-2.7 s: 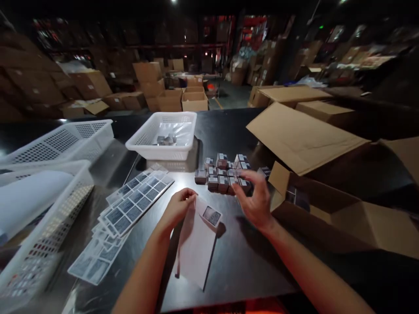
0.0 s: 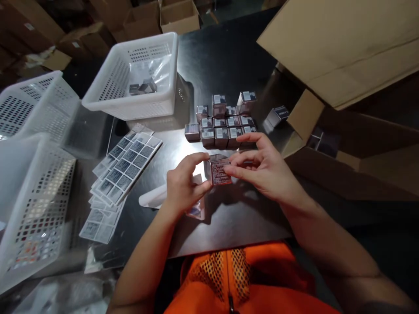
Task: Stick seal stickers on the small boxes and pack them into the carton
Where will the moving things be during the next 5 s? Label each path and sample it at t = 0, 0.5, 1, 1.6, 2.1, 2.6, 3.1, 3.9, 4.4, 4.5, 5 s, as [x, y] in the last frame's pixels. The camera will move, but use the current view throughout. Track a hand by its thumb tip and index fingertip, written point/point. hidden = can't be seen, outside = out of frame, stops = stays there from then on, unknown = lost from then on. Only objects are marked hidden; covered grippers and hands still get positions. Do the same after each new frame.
small dark box: [219, 170] [220, 171] [221, 170] [192, 152] [186, 149] [210, 167] [220, 173] [218, 172] [220, 182] [265, 163] [348, 155]
square seal sticker: [196, 209] [196, 209] [196, 209] [200, 189] [200, 195] [231, 165] [225, 174] [224, 172] hidden hidden hidden
square seal sticker: [221, 171] [221, 172] [222, 171] [192, 151] [186, 146] hidden hidden hidden hidden hidden hidden
left hand: [210, 176]/[208, 159] [211, 177]/[207, 158] [211, 178]/[211, 160] [200, 161]/[178, 152] [195, 157]/[174, 151] [214, 180]/[203, 157] [214, 184]/[213, 163] [217, 185]/[213, 162] [216, 191]/[211, 166] [216, 193]/[214, 158] [215, 177]/[210, 160]
right hand: [225, 169]/[236, 143] [225, 168]/[238, 144] [221, 166]/[239, 143] [200, 192]/[201, 175] [205, 194]/[202, 199] [232, 160]/[243, 149] [225, 169]/[240, 146] [223, 168]/[241, 146] [229, 190]/[220, 146] [266, 177]/[261, 141] [344, 154]/[337, 154]

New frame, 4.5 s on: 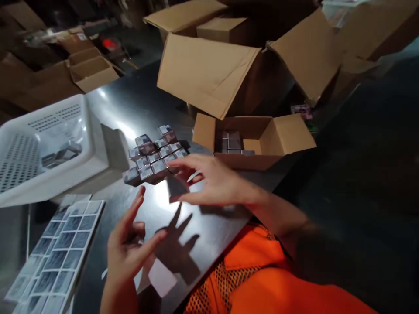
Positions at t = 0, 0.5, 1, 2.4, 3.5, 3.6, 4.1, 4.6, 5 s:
small dark box: [177, 186] [244, 143] hidden hidden hidden hidden hidden hidden hidden
sheet of seal stickers: [69, 255] [69, 255] [69, 255] [40, 272] [134, 238] [138, 240] [135, 251] [134, 262] [130, 262]
square seal sticker: hidden hidden hidden hidden [155, 207] [155, 207] [156, 211] [152, 222] [149, 147]
left hand: [163, 229]/[143, 199] [155, 214]/[146, 199] [111, 205]/[120, 207] unknown
right hand: [183, 197]/[167, 170] [241, 144]/[241, 143] unknown

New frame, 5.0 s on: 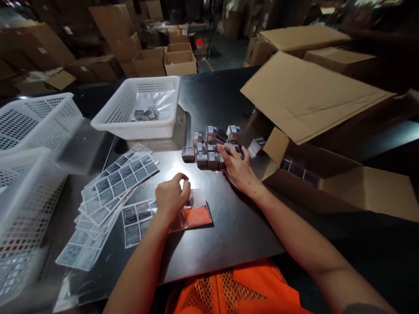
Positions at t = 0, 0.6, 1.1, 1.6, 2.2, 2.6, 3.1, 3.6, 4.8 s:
small dark box: [225, 157] [219, 185] [204, 185] [209, 189] [213, 191] [214, 191] [193, 174] [186, 171] [208, 186]
sheet of seal stickers: [169, 218] [182, 225] [182, 225] [182, 225] [182, 225] [182, 225] [184, 218] [177, 218] [194, 218]
square seal sticker: [221, 139] [210, 174] [232, 175] [221, 177] [215, 189] [216, 189] [194, 173] [187, 169] hidden
square seal sticker: [202, 215] [202, 215] [202, 215] [202, 215] [202, 215] [202, 215] [209, 218] [199, 218] [219, 164]
left hand: [182, 180]/[184, 180] [217, 198]/[202, 170] [209, 196]/[203, 175] [215, 199]/[208, 178] [215, 202]/[211, 180] [216, 201]/[212, 180] [200, 185]/[187, 167] [192, 181]/[182, 166] [211, 196]/[205, 175]
right hand: [227, 164]/[218, 145] [214, 197]/[216, 202] [229, 189]/[236, 178] [229, 174]/[231, 171] [218, 186]/[226, 165] [218, 187]/[227, 164] [210, 205]/[213, 180] [213, 206]/[202, 208] [218, 186]/[242, 150]

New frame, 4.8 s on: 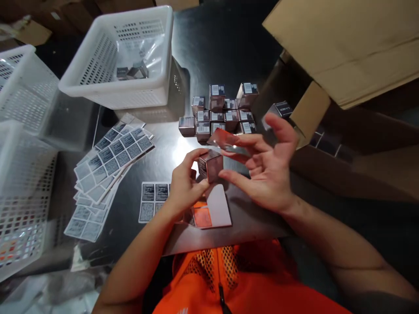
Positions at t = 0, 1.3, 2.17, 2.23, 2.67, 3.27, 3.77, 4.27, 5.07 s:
small dark box: [210, 166] [217, 171] [215, 169] [215, 171] [214, 173] [213, 176] [388, 143] [353, 152] [352, 148]
square seal sticker: [225, 140] [216, 171] [217, 171] [218, 172] [220, 173] hidden hidden hidden hidden
left hand: [214, 178]/[207, 153] [219, 182]/[211, 158] [217, 180]/[211, 158] [218, 180]/[211, 157] [215, 178]/[210, 161] [210, 166]/[203, 159] [203, 166]/[208, 163] stops
right hand: [222, 171]/[262, 118] [216, 168]/[236, 144] [218, 169]/[240, 138] [218, 173]/[235, 136] [220, 168]/[213, 162] [215, 190]/[207, 156] [390, 152]/[388, 137] [357, 150]/[345, 143] outside

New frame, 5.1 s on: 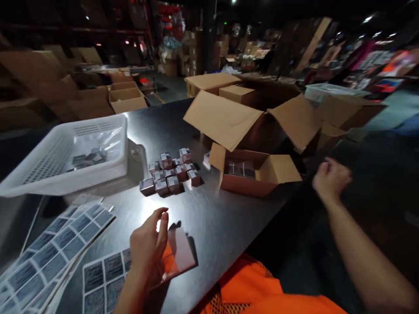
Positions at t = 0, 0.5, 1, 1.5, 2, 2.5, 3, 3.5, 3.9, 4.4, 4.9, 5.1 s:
small dark box: [185, 155] [185, 155] [185, 155] [185, 155] [185, 155] [185, 155] [185, 155] [185, 155] [185, 155] [185, 154] [174, 187] [174, 192]
sheet of seal stickers: [139, 270] [139, 270] [139, 270] [139, 270] [144, 267] [156, 260] [157, 259] [151, 260] [154, 257] [150, 264] [170, 265] [170, 265]
square seal sticker: hidden hidden hidden hidden hidden hidden [179, 235] [176, 234] [177, 232] [188, 128] [184, 155] [185, 161]
left hand: [164, 213]/[168, 211] [167, 214]/[171, 213] [169, 215]/[172, 214] [164, 218]/[168, 219] [158, 215]/[161, 223] [168, 214]/[163, 233] [168, 216]/[166, 232] [163, 213]/[163, 227] [162, 211]/[162, 227] [157, 209]/[156, 220] [162, 211]/[156, 203] [165, 212]/[152, 200]
right hand: [326, 165]/[324, 159] [294, 176]/[305, 169] [291, 171]/[305, 163] [308, 172]/[341, 170] [175, 248]/[174, 222] [177, 239]/[173, 222] [180, 230]/[177, 230] [176, 231]/[171, 221] [177, 225]/[176, 223] [174, 159]/[184, 132] [173, 183]/[187, 154] [173, 191]/[188, 160]

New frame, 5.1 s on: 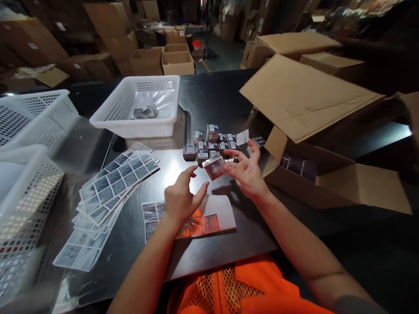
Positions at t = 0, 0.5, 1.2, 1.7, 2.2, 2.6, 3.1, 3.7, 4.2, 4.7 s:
small dark box: [215, 167] [205, 181] [216, 187] [214, 187] [201, 188] [210, 193] [208, 189] [206, 188] [206, 188] [209, 190]
square seal sticker: [242, 138] [236, 170] [217, 185] [215, 184] [207, 185] [218, 191] [215, 188] [212, 187] [213, 186] [217, 189]
black smartphone: hidden hidden hidden hidden hidden [406, 190] [406, 190] [406, 190] [406, 190] [397, 192]
left hand: [205, 182]/[195, 167] [210, 190]/[205, 168] [210, 194]/[214, 174] [214, 194]/[214, 173] [213, 192]/[207, 174] [218, 198]/[215, 179] [216, 194]/[212, 177] [213, 193]/[209, 176] [215, 193]/[210, 176] [218, 195]/[214, 179]
right hand: [222, 165]/[242, 138] [233, 181]/[241, 173] [218, 179]/[231, 163] [217, 180]/[230, 164] [315, 196]/[349, 195] [382, 197]/[404, 195] [369, 193]/[391, 190] [371, 182]/[404, 186] [373, 179]/[400, 170] [367, 197]/outside

